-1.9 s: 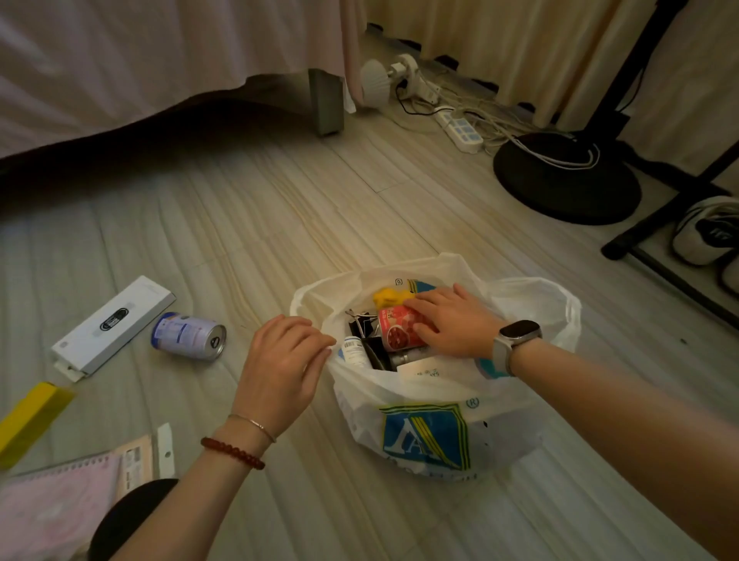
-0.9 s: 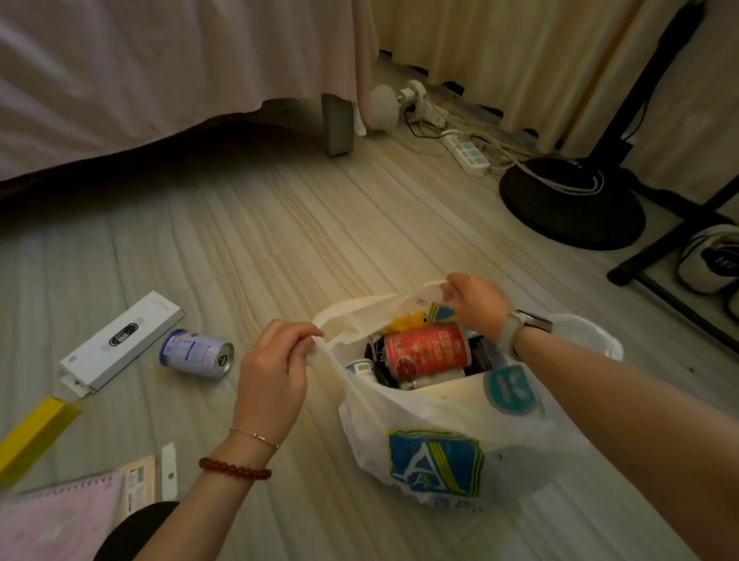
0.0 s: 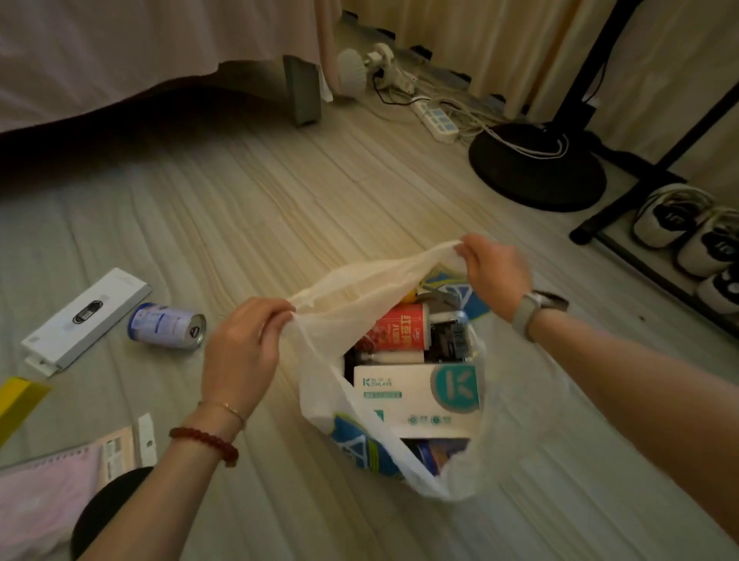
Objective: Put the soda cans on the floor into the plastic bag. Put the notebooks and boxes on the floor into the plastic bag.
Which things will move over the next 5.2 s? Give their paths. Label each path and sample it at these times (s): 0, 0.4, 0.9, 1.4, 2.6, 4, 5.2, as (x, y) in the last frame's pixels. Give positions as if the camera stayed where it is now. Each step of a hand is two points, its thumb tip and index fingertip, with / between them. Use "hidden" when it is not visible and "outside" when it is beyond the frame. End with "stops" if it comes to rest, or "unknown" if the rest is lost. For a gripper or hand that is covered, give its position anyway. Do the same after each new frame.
pink spiral notebook: (46, 500) (46, 500) (46, 500) (32, 502) (216, 287) (455, 328) (455, 328)
black round pad: (113, 509) (113, 509) (113, 509) (96, 532) (395, 283) (404, 313) (374, 304)
peach flat packet: (122, 453) (122, 453) (122, 453) (122, 453) (122, 453) (122, 453) (67, 450)
left hand: (285, 309)/(290, 313) (297, 333)/(302, 332) (209, 299)/(210, 273) (32, 517)/outside (168, 281)/(138, 276) (418, 328)/(405, 317) (102, 470)/(34, 452)
right hand: (459, 238)/(459, 249) (425, 305)/(415, 286) (273, 318)/(262, 296) (128, 536)/(155, 464) (423, 253)/(413, 235) (481, 283)/(480, 277) (170, 350)/(188, 317)

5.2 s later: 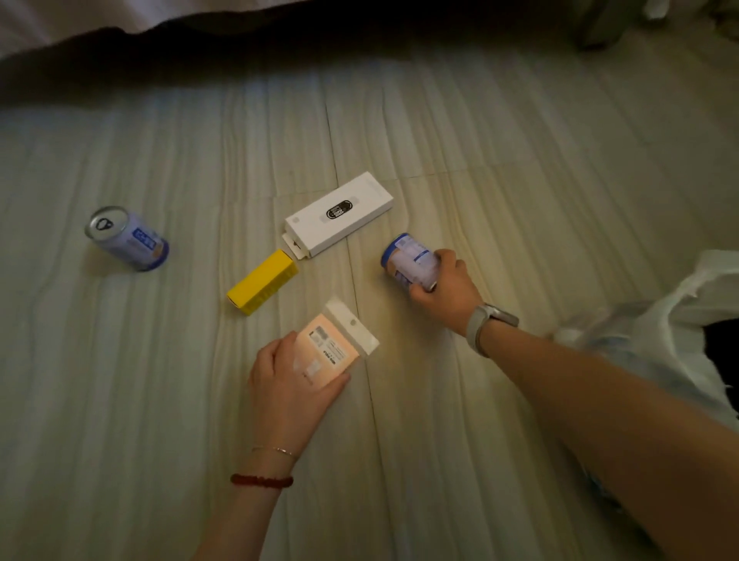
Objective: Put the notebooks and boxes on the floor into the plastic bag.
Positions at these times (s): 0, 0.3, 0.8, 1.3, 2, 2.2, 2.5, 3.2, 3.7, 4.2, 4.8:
white plastic bag: (670, 353) (670, 353) (670, 353) (670, 353) (670, 353) (670, 353) (670, 353) outside outside (731, 473) (708, 429)
peach flat packet: (329, 347) (384, 299) outside outside outside outside outside outside outside outside outside
lavender and blue can: (412, 264) (485, 303) outside outside outside outside stops
left hand: (347, 376)/(298, 333) (413, 325)/(337, 284) outside/(716, 244) outside/(692, 324) outside outside outside/(734, 260) outside outside outside (346, 246)/(326, 216)
right hand: (415, 283)/(436, 254) (488, 332)/(507, 269) outside outside outside outside outside outside outside outside (453, 260)/(428, 214)

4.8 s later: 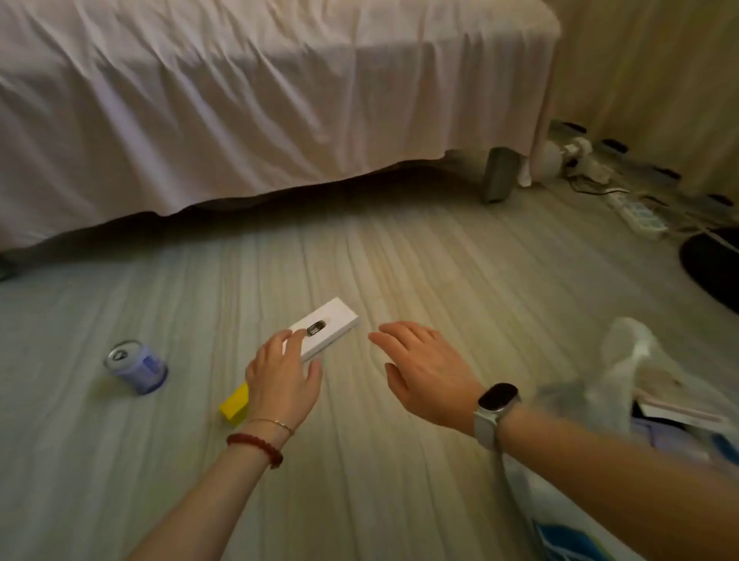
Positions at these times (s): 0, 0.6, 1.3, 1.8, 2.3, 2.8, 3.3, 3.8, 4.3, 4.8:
white plastic bag: (624, 445) (624, 445) (624, 445) (624, 445) (624, 445) (624, 445) (624, 445) (644, 500) (666, 511) (670, 504)
yellow box: (237, 404) (259, 390) (276, 371) (556, 366) (690, 505) outside outside outside outside outside
long white smartband box: (318, 330) (306, 329) (342, 345) outside outside outside outside outside stops
left hand: (317, 355)/(302, 334) (250, 397)/(240, 382) (274, 384)/(257, 369) (566, 374)/(540, 339) (714, 542)/(661, 462) outside/(714, 479) outside outside outside outside
right hand: (388, 359)/(370, 329) (301, 362)/(278, 324) (332, 361)/(348, 283) outside outside outside outside outside outside outside

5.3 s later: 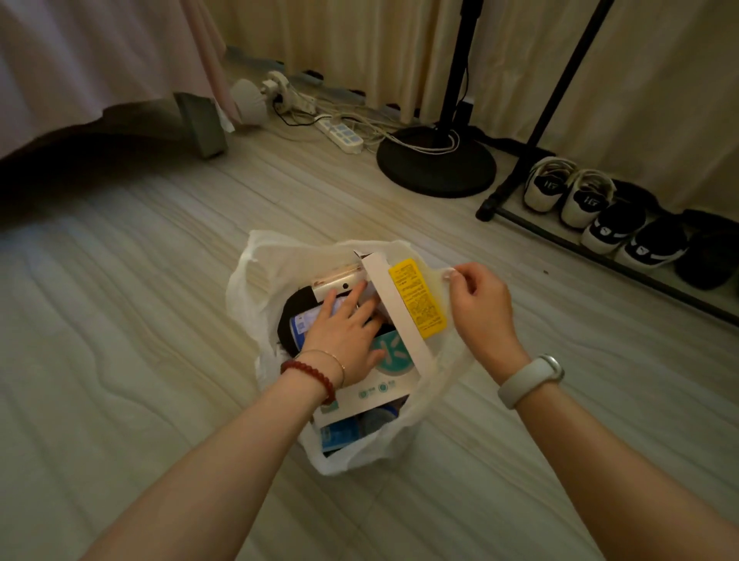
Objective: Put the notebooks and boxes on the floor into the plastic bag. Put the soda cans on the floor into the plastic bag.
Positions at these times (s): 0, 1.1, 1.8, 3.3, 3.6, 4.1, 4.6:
white plastic bag: (352, 353) (361, 355) (360, 354) (374, 364) stops
left hand: (386, 344)/(387, 305) (326, 312)/(316, 254) (220, 207)/(237, 224) (49, 310)/(43, 280) outside outside outside
right hand: (455, 266)/(445, 270) (474, 281)/(461, 276) (451, 185)/(439, 189) (121, 293)/(111, 257) outside outside outside

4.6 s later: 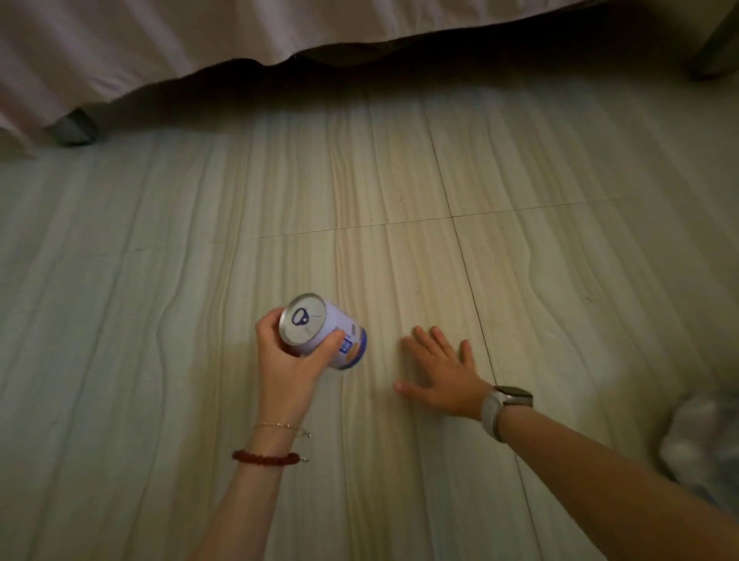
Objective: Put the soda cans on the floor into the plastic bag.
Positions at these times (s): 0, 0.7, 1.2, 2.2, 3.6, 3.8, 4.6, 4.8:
white plastic bag: (704, 445) (704, 445) (719, 448) outside outside outside outside outside
lavender and blue can: (322, 331) outside outside outside outside stops

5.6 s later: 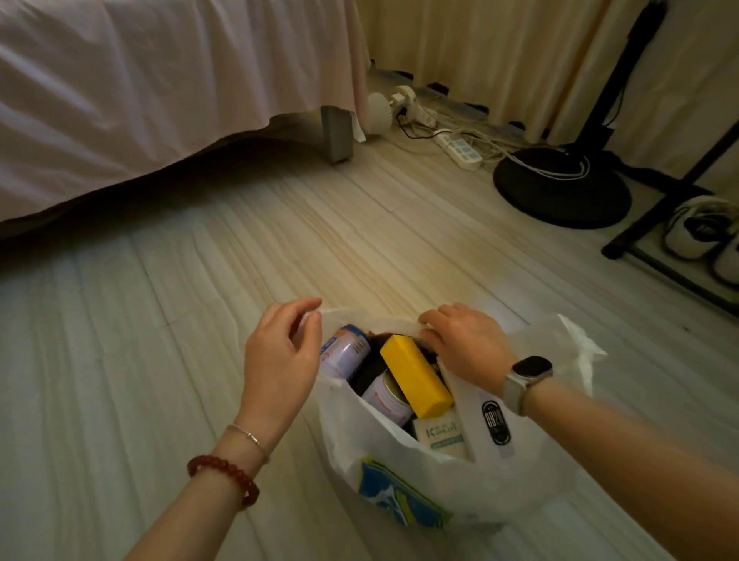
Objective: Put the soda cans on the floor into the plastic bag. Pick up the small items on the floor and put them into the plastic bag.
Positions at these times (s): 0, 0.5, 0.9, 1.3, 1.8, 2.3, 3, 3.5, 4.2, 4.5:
white plastic bag: (445, 422) (425, 409) stops
left hand: (313, 309)/(324, 297) (388, 264)/(364, 223) unknown
right hand: (418, 321)/(417, 314) (643, 243)/(610, 224) unknown

